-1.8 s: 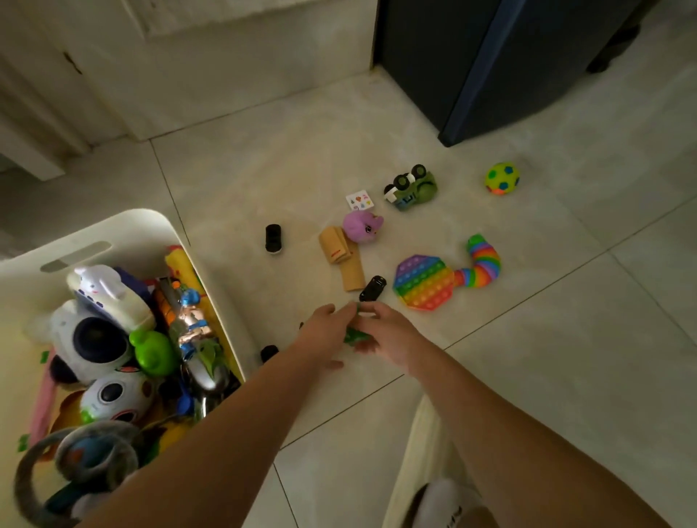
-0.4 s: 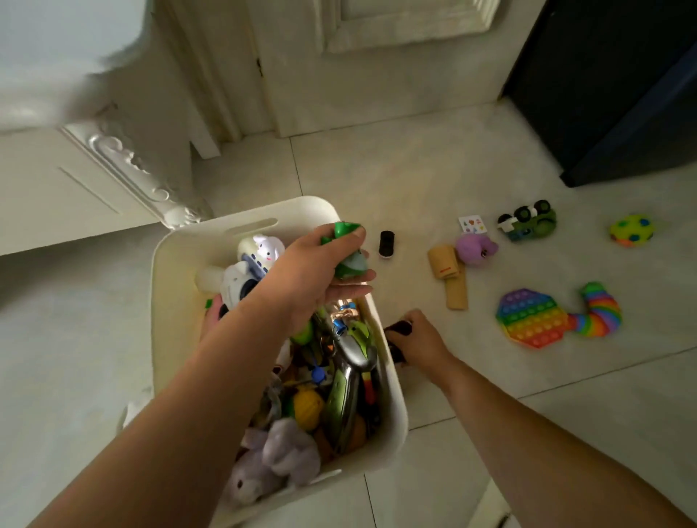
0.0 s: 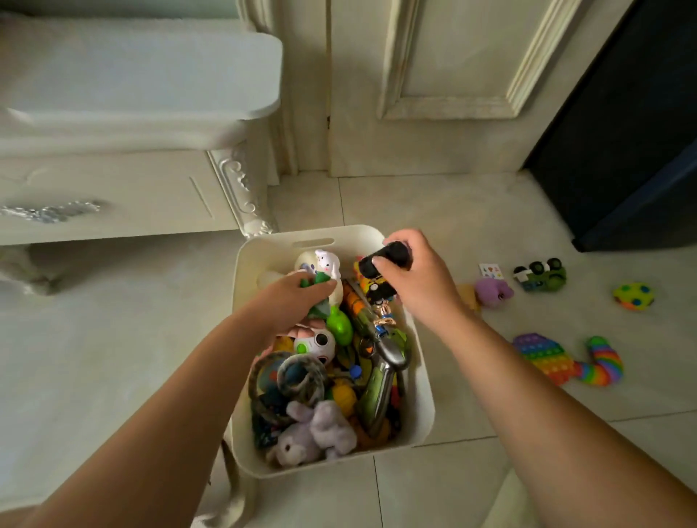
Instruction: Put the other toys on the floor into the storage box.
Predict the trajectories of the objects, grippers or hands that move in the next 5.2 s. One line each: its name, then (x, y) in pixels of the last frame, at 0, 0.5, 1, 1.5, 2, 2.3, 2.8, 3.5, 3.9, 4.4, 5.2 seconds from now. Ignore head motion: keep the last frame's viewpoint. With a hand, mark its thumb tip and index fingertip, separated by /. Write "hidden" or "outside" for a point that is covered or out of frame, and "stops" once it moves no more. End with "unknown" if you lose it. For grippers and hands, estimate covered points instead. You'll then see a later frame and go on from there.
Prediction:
green toy airplane: (318, 294) (298, 320) stops
black and yellow toy car: (378, 288) (347, 358) stops
bunch of wooden blocks: (469, 296) (469, 296) (469, 296) (468, 297) (460, 302) (455, 301) (434, 292) (401, 266) (282, 297) (273, 294) (261, 290)
purple rubber toy: (493, 291) (493, 291) (493, 291) (493, 291) (493, 291) (493, 291) (482, 285) (443, 226) (352, 256) stops
small white picture card: (490, 271) (490, 271) (490, 271) (490, 271) (490, 271) (490, 271) (490, 271) (415, 211) (338, 215) (319, 247) (319, 247)
left hand: (336, 281)/(330, 290) (288, 306)/(283, 293) (432, 277)/(442, 273) (461, 293)/(459, 285) (455, 296)/(452, 286) (462, 278)/(428, 268) (435, 266)/(416, 267) (400, 236)/(408, 230) (280, 266)/(275, 249) (276, 273)/(270, 240) (436, 262)/(455, 239)
right hand: (375, 259)/(385, 246) (344, 324)/(353, 327) (484, 290)/(478, 283) (461, 303)/(476, 304) (451, 305)/(468, 305) (449, 294)/(447, 293) (474, 286)/(490, 273) (439, 219)/(445, 209) (362, 283)/(346, 263) (360, 292)/(347, 270) (510, 254)/(482, 246)

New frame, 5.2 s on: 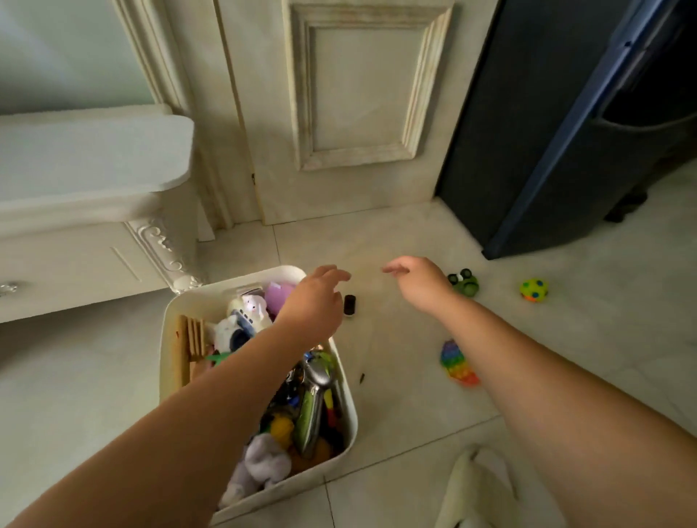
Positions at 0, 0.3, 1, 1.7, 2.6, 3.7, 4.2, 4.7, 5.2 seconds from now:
rainbow octagon pop-it: (458, 363) (458, 363) (440, 338) (423, 329) (413, 304) (261, 309) (187, 358) (190, 356) (201, 370)
rainbow slug toy: (517, 352) (517, 352) (517, 352) (497, 344) (402, 313) (238, 325) (172, 379) (178, 375) (195, 390)
green toy truck: (464, 283) (464, 283) (464, 283) (464, 283) (460, 282) (328, 338) (288, 417) (292, 384) (300, 429)
left hand: (335, 288)/(349, 267) (401, 321)/(409, 308) (433, 332)/(416, 335) (422, 322)/(415, 320) (409, 299)/(405, 301) (237, 302)/(263, 304) (167, 346)/(189, 350) (174, 348)/(188, 344) (192, 361)/(199, 354)
right hand: (402, 272)/(381, 269) (474, 343)/(473, 339) (443, 346)/(439, 339) (484, 343)/(501, 341) (447, 296)/(442, 275) (319, 315)/(326, 319) (235, 409)/(269, 362) (256, 388)/(279, 351) (268, 427)/(304, 386)

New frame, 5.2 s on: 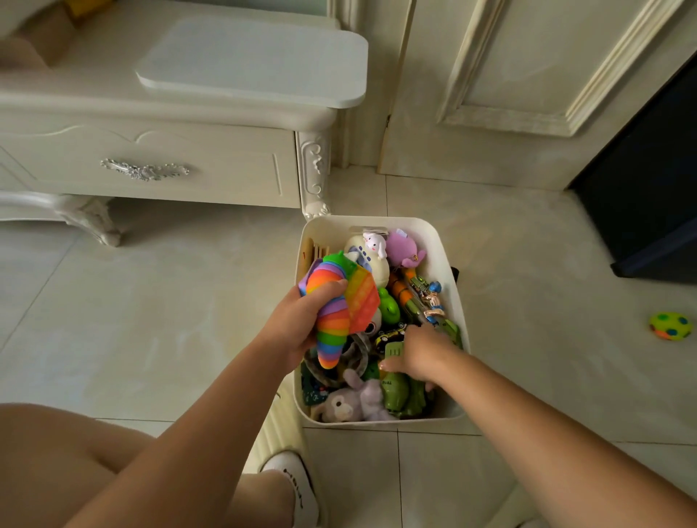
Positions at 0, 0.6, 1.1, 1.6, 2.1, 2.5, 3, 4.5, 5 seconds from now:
black and white toy car: (454, 274) (454, 274) (454, 274) (454, 274) (454, 274) (453, 273) (497, 252) (583, 292) (454, 220)
rainbow octagon pop-it: (357, 294) (338, 334) (346, 331) (339, 344) (332, 357) stops
rainbow slug toy: (330, 310) (379, 333) (369, 338) stops
yellow-green spotted ball: (670, 327) (670, 327) (670, 327) (670, 327) (670, 327) (670, 327) (670, 327) (599, 283) (536, 223)
left hand: (345, 284)/(344, 279) (327, 324)/(325, 309) (352, 340)/(340, 298) (357, 348)/(352, 293) (440, 256)/(461, 235) (444, 241)/(465, 227) (484, 258)/(499, 242) (580, 288)/(574, 286) (452, 226)/(448, 217)
right hand: (382, 366)/(414, 340) (366, 324)/(375, 309) (375, 345)/(391, 318) (455, 297)/(458, 275) (476, 292)/(473, 281) (441, 284)/(441, 276) (504, 246)/(502, 247) (579, 283)/(597, 274) (507, 221)/(513, 210)

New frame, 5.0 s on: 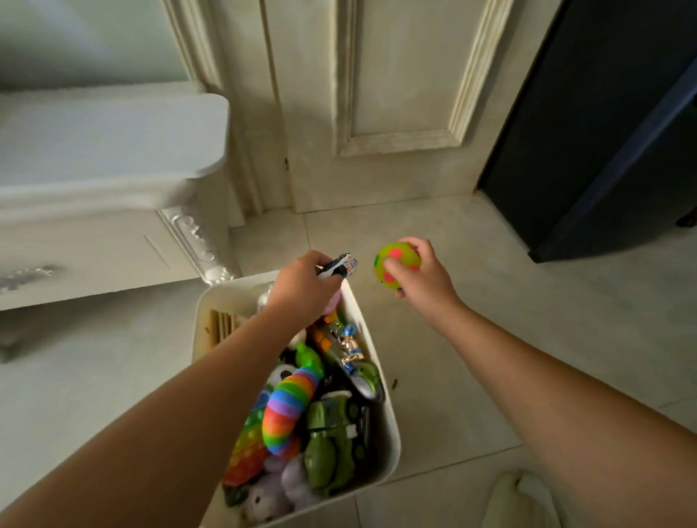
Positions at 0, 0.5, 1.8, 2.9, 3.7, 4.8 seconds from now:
black and white toy car: (338, 267) (259, 331) (399, 312) stops
rainbow slug toy: (289, 403) (289, 403) (289, 403) (289, 403) (289, 403) (351, 306)
green toy truck: (333, 439) (333, 439) (333, 439) (333, 439) (333, 439) (325, 347)
yellow-green spotted ball: (396, 265) (303, 342) (414, 340) stops
left hand: (337, 273)/(334, 263) (249, 339)/(246, 333) (211, 401)/(188, 378) (321, 337)/(301, 306) (266, 339)/(265, 297) (337, 349)/(322, 310)
right hand: (383, 260)/(392, 244) (302, 342)/(298, 314) (346, 318)/(362, 310) (444, 379)/(457, 379) (389, 389)/(389, 390) (354, 328)/(371, 290)

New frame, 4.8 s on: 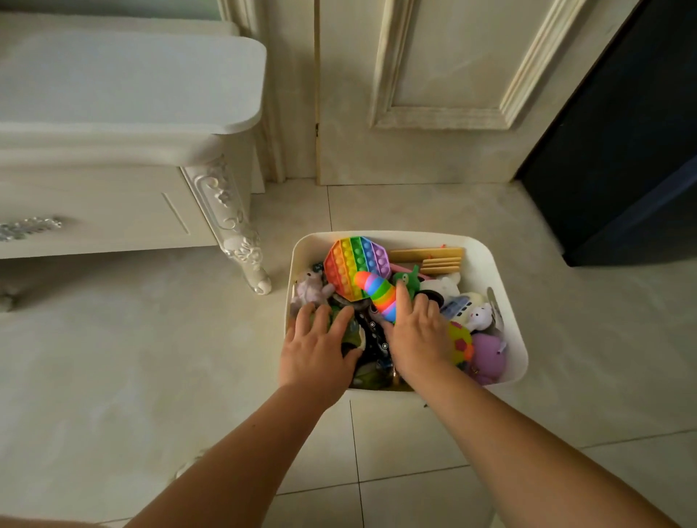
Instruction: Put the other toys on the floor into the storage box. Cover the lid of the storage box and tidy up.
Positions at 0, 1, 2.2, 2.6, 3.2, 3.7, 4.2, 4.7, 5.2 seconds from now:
white box lid: (125, 82) (125, 82) (125, 82) (125, 82) (113, 75) (255, 141) (410, 273) (402, 320) (401, 314)
rainbow octagon pop-it: (356, 266) (372, 254) (353, 265) (350, 271) (345, 275) (345, 275) hidden hidden hidden
rainbow slug toy: (380, 295) (390, 332) (390, 332) (390, 332) (390, 332) (390, 332) (390, 332) hidden hidden
green toy truck: (348, 335) (356, 344) (340, 317) (332, 343) (332, 343) (332, 343) (332, 343) hidden hidden
left hand: (364, 342)/(350, 297) (379, 341)/(374, 295) (372, 336)/(366, 303) (337, 287)/(338, 265) (159, 163)/(170, 162) (103, 148)/(128, 171) (310, 271)/(297, 292) (306, 335)/(282, 356) (306, 330)/(289, 350)
right hand: (381, 320)/(403, 281) (396, 260)/(388, 243) (359, 278)/(359, 269) (366, 224)/(361, 240) (215, 115)/(221, 104) (396, 183)/(395, 167) (530, 299)/(532, 303) (507, 332)/(534, 328) (507, 335)/(531, 325)

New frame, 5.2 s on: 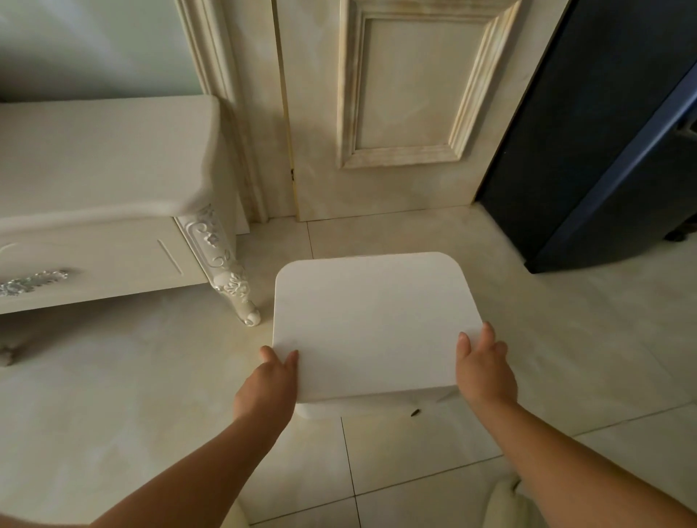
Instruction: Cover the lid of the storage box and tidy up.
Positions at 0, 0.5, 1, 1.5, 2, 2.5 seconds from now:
white storage box: (376, 403) (372, 374) (367, 293) (360, 241) (356, 218) (356, 216)
white box lid: (374, 324) (370, 314) (360, 264) (355, 222) (351, 201) (351, 196)
left hand: (291, 347)/(277, 367) (290, 328)/(281, 351) (292, 275)/(284, 296) (295, 228)/(288, 246) (298, 206)/(293, 221) (297, 201)/(289, 217)
right hand: (466, 334)/(488, 323) (462, 313)/(478, 301) (444, 260)/(450, 246) (427, 217)/(433, 207) (420, 194)/(426, 187) (419, 189)/(424, 182)

